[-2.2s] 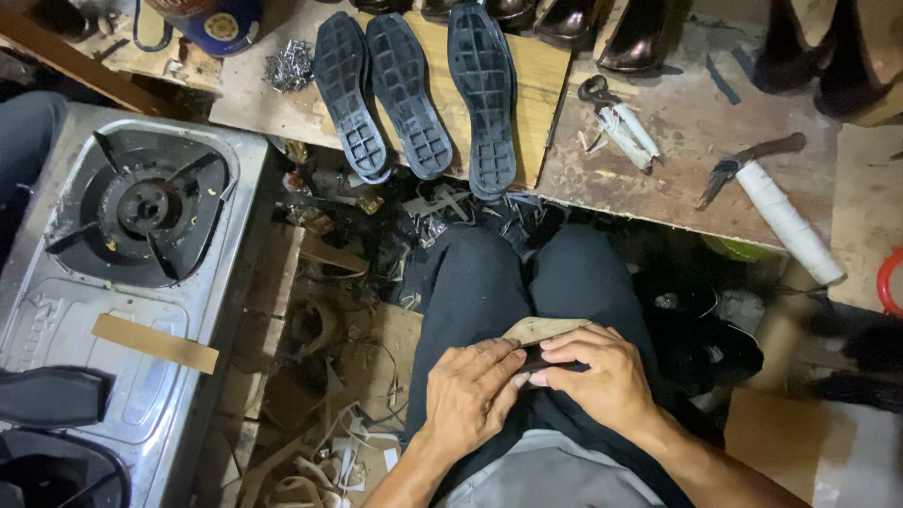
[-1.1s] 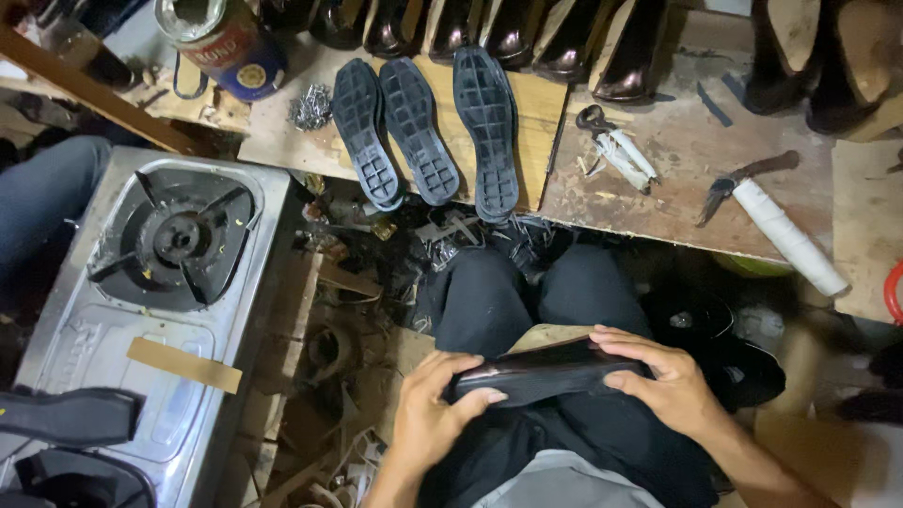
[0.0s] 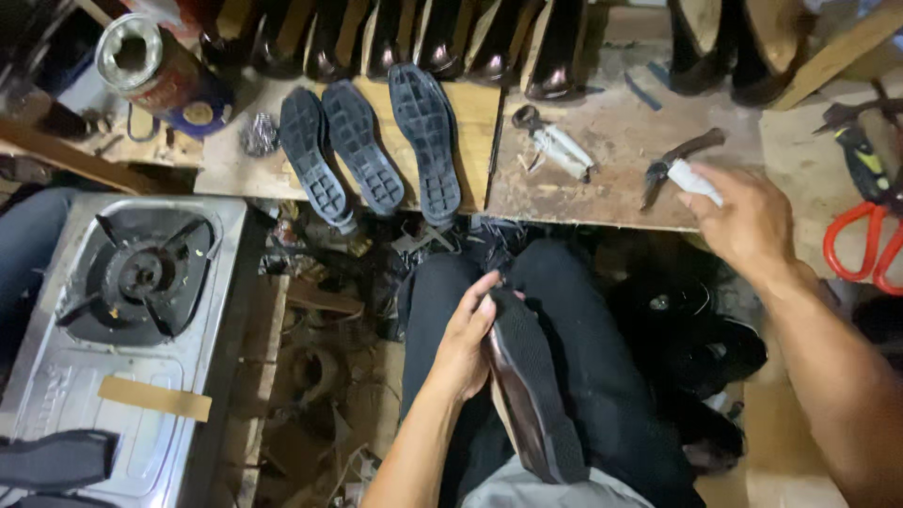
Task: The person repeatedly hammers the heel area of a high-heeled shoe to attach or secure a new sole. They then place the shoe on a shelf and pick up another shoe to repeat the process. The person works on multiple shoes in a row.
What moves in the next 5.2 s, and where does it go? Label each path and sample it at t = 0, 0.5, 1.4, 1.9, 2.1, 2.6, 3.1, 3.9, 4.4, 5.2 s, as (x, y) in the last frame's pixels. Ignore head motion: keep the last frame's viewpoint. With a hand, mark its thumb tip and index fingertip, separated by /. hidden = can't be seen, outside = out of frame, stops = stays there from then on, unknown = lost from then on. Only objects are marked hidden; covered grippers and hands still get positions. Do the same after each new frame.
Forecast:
glossy brown shoe on last with black sole: (531, 384) (532, 411) (533, 404) (533, 397) (524, 353) (565, 419) (570, 458) (595, 409) (525, 358) (518, 360)
hammer with white wrapped handle: (713, 193) (636, 429) (624, 387) (622, 347) (624, 358) (694, 442) (703, 438) (674, 425) (630, 476) (644, 449)
left hand: (492, 306)/(500, 280) (508, 304)/(523, 311) (541, 329)/(530, 321) (569, 363)/(531, 325) (570, 355)/(536, 295) (590, 440)/(573, 382) (592, 488)/(584, 426) (625, 466)/(596, 323) (512, 351)/(557, 358) (514, 372)/(541, 376)
right hand: (679, 197)/(692, 161) (593, 408)/(584, 380) (585, 369)/(579, 359) (575, 333)/(570, 336) (607, 351)/(591, 331) (632, 443)/(623, 402) (649, 445)/(627, 417) (613, 422)/(599, 369) (590, 458)/(617, 399) (591, 431)/(588, 413)

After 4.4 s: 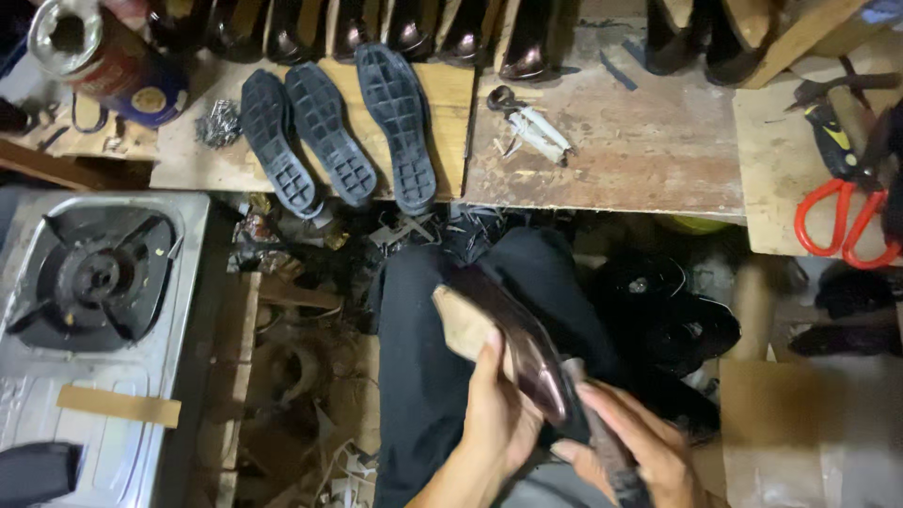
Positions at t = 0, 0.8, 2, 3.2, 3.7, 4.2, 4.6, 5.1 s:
glossy brown shoe on last with black sole: (508, 346) (501, 348) (516, 364) (511, 353) (510, 416) (512, 447) (514, 402) (491, 337)
hammer with white wrapped handle: (614, 459) (629, 431) (627, 374) (620, 343) (663, 433) (663, 429) (600, 413) (605, 401)
left hand: (494, 340)/(540, 344) (497, 360)/(524, 362) (505, 315)/(499, 278) (526, 336)/(509, 301) (539, 457)/(521, 389) (528, 465)/(522, 426) (521, 430)/(514, 388) (479, 358)/(515, 354)
right hand: (574, 442)/(600, 382) (575, 415)/(572, 397) (606, 342)/(584, 339) (587, 327)/(568, 325) (605, 446)/(582, 408) (611, 449)/(585, 421) (556, 437)/(538, 347) (556, 388)/(541, 334)

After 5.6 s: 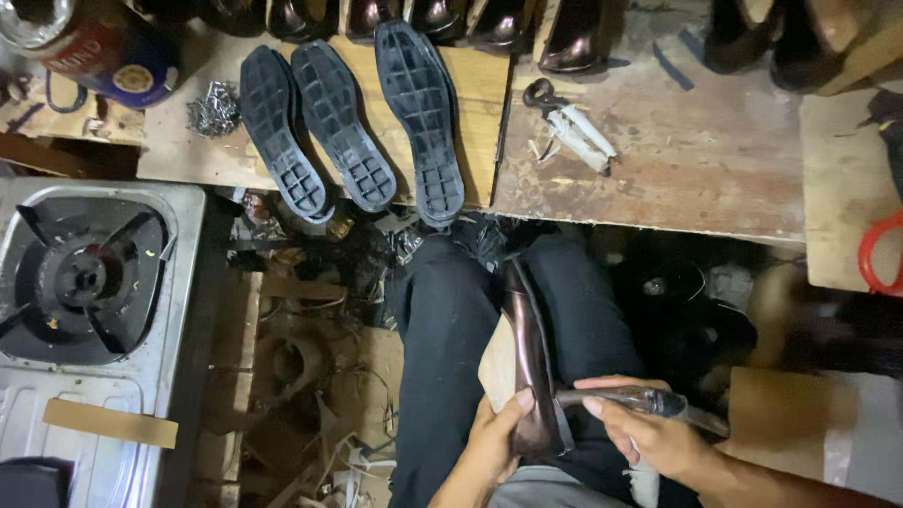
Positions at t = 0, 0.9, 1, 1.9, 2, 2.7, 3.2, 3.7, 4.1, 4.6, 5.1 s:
glossy brown shoe on last with black sole: (522, 360) (517, 354) (517, 354) (522, 347) (523, 357) (527, 313) (520, 306) (534, 307) (532, 301) stops
hammer with white wrapped handle: (646, 423) (656, 432) (658, 436) (665, 444) (651, 445) (603, 411) (599, 346) (609, 363) (784, 399) (652, 335) (749, 431)
left hand: (523, 397)/(529, 376) (515, 381)/(524, 364) (516, 379)/(529, 365) (517, 374)/(544, 371) (516, 382)/(536, 368) (459, 324)/(457, 301) (461, 314)/(462, 296) (509, 337)/(503, 268) (516, 341)/(519, 256) stops
right hand: (596, 405)/(577, 389) (610, 421)/(594, 408) (611, 430)/(595, 416) (613, 453)/(609, 425) (615, 463)/(619, 425) (595, 428)/(586, 381) (578, 371)/(589, 358) (586, 363)/(598, 353) (653, 344)/(651, 326) (620, 352)/(632, 349) (643, 386)/(666, 360)

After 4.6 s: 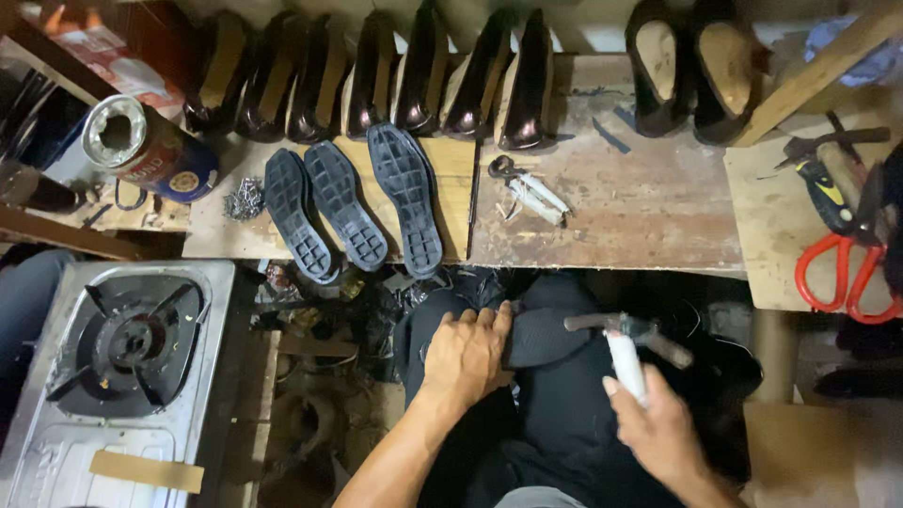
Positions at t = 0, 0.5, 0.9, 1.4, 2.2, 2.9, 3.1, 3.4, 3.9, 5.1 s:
glossy brown shoe on last with black sole: (522, 339) (518, 337) (504, 345) (508, 343) (510, 346) (495, 362) (504, 370) (571, 380) (542, 394) (595, 87)
hammer with white wrapped handle: (626, 363) (691, 435) (581, 402) (594, 470) (693, 398) (687, 227) (667, 209) stops
left hand: (506, 380)/(503, 301) (506, 379)/(502, 303) (458, 389)/(434, 331) (471, 383)/(437, 330) (474, 388)/(439, 337) (443, 366)/(432, 345) (434, 372)/(442, 353) (493, 387)/(535, 367) (518, 392)/(508, 325) (454, 328)/(454, 321)
right hand: (610, 385)/(624, 383) (624, 412)/(641, 385) (572, 410)/(573, 393) (517, 423)/(519, 403) (667, 402)/(660, 381) (700, 260)/(715, 225) (662, 285)/(682, 255) (526, 414)/(525, 371) (555, 456)/(580, 356) (585, 80)/(610, 41)

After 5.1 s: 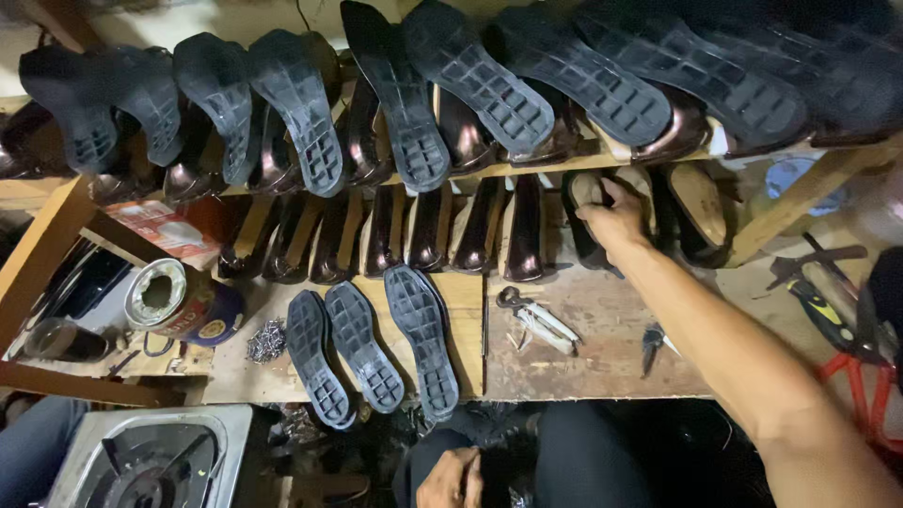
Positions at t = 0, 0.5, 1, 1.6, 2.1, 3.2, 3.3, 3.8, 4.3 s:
glossy brown shoe on last with tan underside: (523, 230) (523, 230) (535, 230) (508, 398) (519, 504) outside outside outside outside
black rubber sole: (422, 339) (422, 339) (422, 339) (422, 339) (422, 339) (577, 494) outside outside outside
left hand: (474, 458)/(474, 450) (481, 458)/(480, 452) (485, 457)/(483, 449) (499, 473)/(475, 423) (471, 476)/(470, 448) (427, 485)/(467, 434) (433, 484)/(471, 432) (462, 493)/(489, 435) (466, 478)/(503, 446)
right hand: (576, 208)/(593, 174) (569, 204)/(580, 172) (543, 235)/(562, 199) (576, 447)/(549, 422) (452, 419)/(440, 382) (605, 492)/(590, 480) outside stops

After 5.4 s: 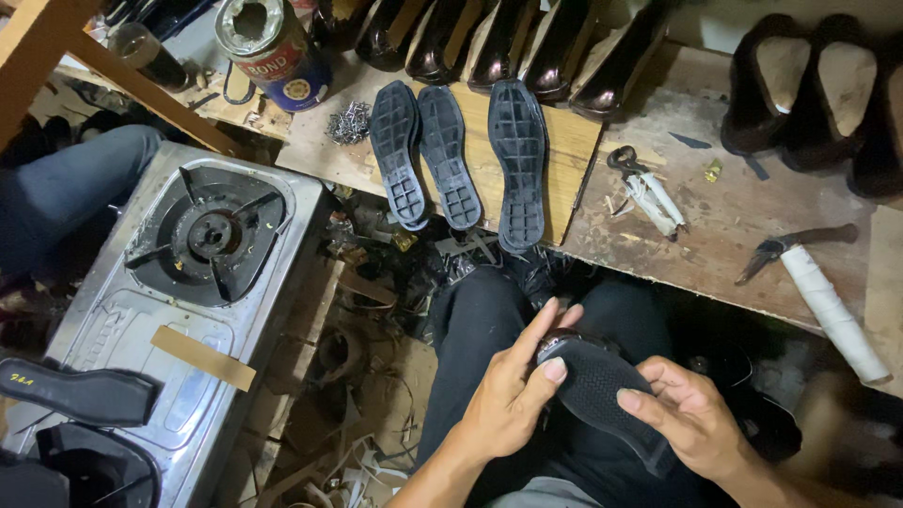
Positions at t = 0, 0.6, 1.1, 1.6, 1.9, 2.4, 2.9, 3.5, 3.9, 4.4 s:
glossy brown shoe on last with tan underside: (590, 378) (588, 392) (558, 395) (558, 397) (549, 396) (546, 388) (554, 394) (552, 368) (564, 376) (567, 391)
black rubber sole: (607, 401) (598, 410) (561, 415) (562, 418) (552, 415) (545, 408) (555, 418) (571, 406) (561, 421) (563, 427)
left hand: (560, 364)/(554, 299) (531, 375)/(542, 323) (499, 379)/(514, 359) (519, 385)/(523, 363) (515, 388)/(508, 376) (482, 387)/(485, 374) (530, 403)/(523, 374) (544, 421)/(531, 392) (560, 398)/(553, 360) (562, 393)/(556, 363)
right hand: (628, 400)/(623, 393) (613, 419)/(612, 413) (569, 420)/(574, 408) (569, 412)/(573, 411) (566, 416)/(565, 412) (593, 413)/(600, 402) (584, 414)/(593, 404) (602, 384)/(598, 351) (588, 398)/(588, 368) (579, 400)/(591, 374)

